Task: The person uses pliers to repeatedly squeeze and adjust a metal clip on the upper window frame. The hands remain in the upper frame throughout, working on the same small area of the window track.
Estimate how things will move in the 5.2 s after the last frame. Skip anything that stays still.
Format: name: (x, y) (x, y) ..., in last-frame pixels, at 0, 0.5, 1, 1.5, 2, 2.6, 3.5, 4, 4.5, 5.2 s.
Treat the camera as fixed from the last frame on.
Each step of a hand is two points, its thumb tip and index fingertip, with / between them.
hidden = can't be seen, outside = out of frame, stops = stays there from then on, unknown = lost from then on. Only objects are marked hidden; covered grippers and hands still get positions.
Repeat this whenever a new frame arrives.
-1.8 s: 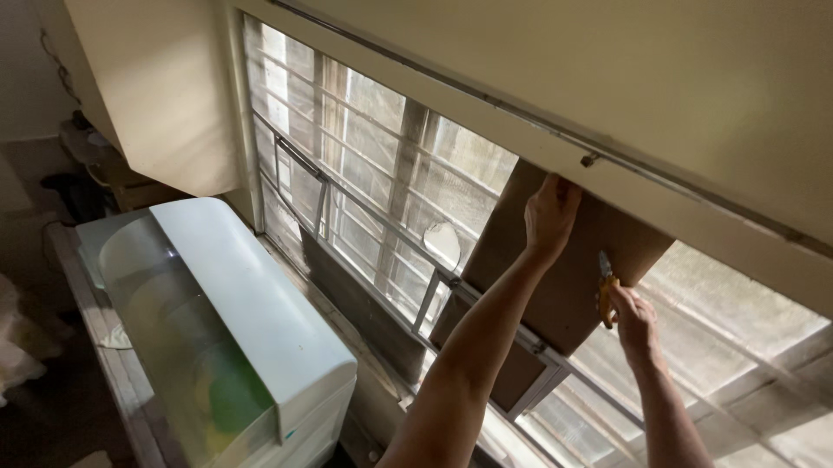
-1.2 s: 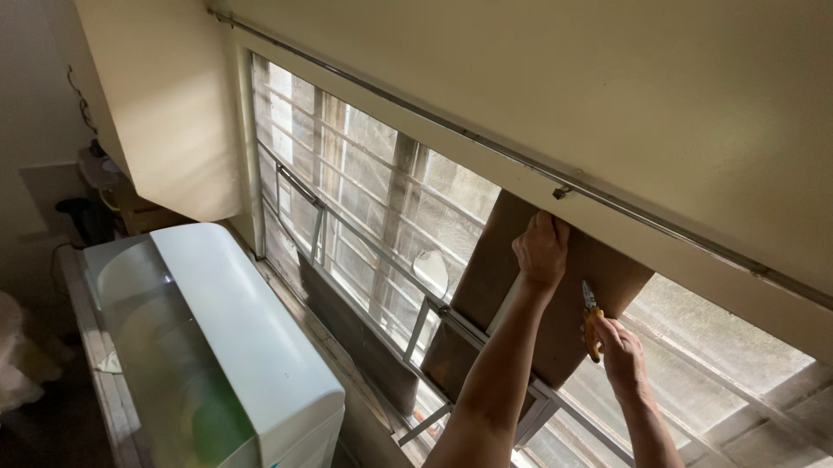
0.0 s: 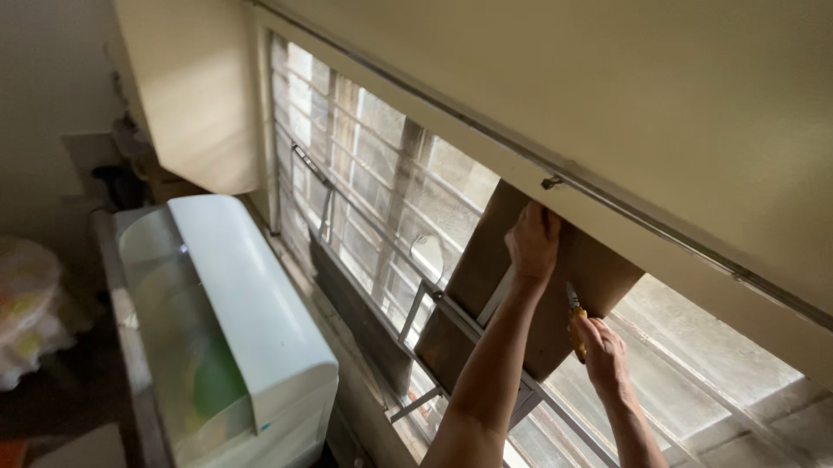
yellow and black handled pliers: (577, 319) (571, 326) (594, 321) (529, 236) (520, 229) (516, 226) hidden hidden hidden (559, 251)
left hand: (552, 203)/(543, 205) (546, 215)/(541, 215) (561, 235)/(539, 203) (560, 244)/(544, 203) (559, 260)/(557, 227) (562, 261)/(559, 229) (570, 289)/(574, 258) unknown
right hand: (583, 315)/(573, 325) (578, 325)/(568, 334) (613, 317)/(594, 319) (556, 244)/(533, 246) (542, 239)/(510, 256) (539, 235)/(506, 252) (533, 283)/(549, 304) (524, 285)/(542, 300) (528, 272)/(546, 281) (528, 271)/(546, 277)

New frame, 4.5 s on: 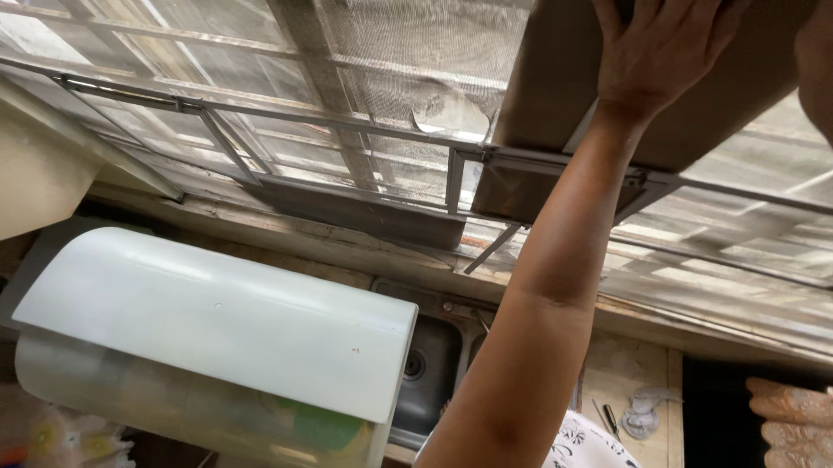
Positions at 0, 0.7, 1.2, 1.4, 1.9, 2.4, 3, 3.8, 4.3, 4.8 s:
right hand: (728, 35)/(780, 25) (760, 32)/(800, 18) outside/(795, 70) outside/(794, 24) outside/(812, 46) outside/(806, 43) outside outside/(800, 26) outside/(778, 17) outside/(793, 35)

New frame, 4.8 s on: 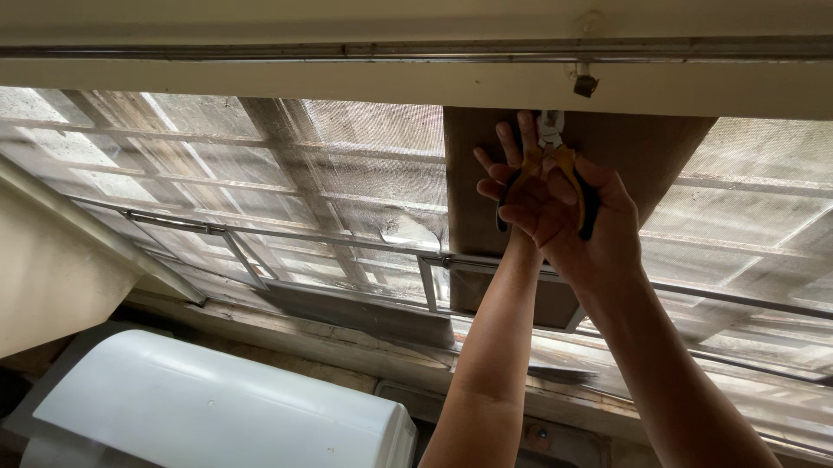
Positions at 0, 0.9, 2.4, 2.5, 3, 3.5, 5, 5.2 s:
yellow and black handled pliers: (549, 162) (555, 156) (580, 150) (585, 149) (613, 217) (552, 183) (562, 170) (566, 165)
left hand: (567, 144)/(541, 114) (566, 141)/(541, 111) (600, 166)/(577, 129) (598, 167)/(576, 132) (600, 162)/(574, 123) (579, 146)/(555, 115) (583, 151)/(556, 115) (575, 147)/(551, 114)
right hand: (585, 153)/(572, 202) (592, 150)/(576, 191) (582, 186)/(631, 159) (602, 188)/(641, 158) (608, 237)/(630, 237) (595, 174)/(555, 200) (606, 167)/(591, 215) (606, 162)/(594, 211)

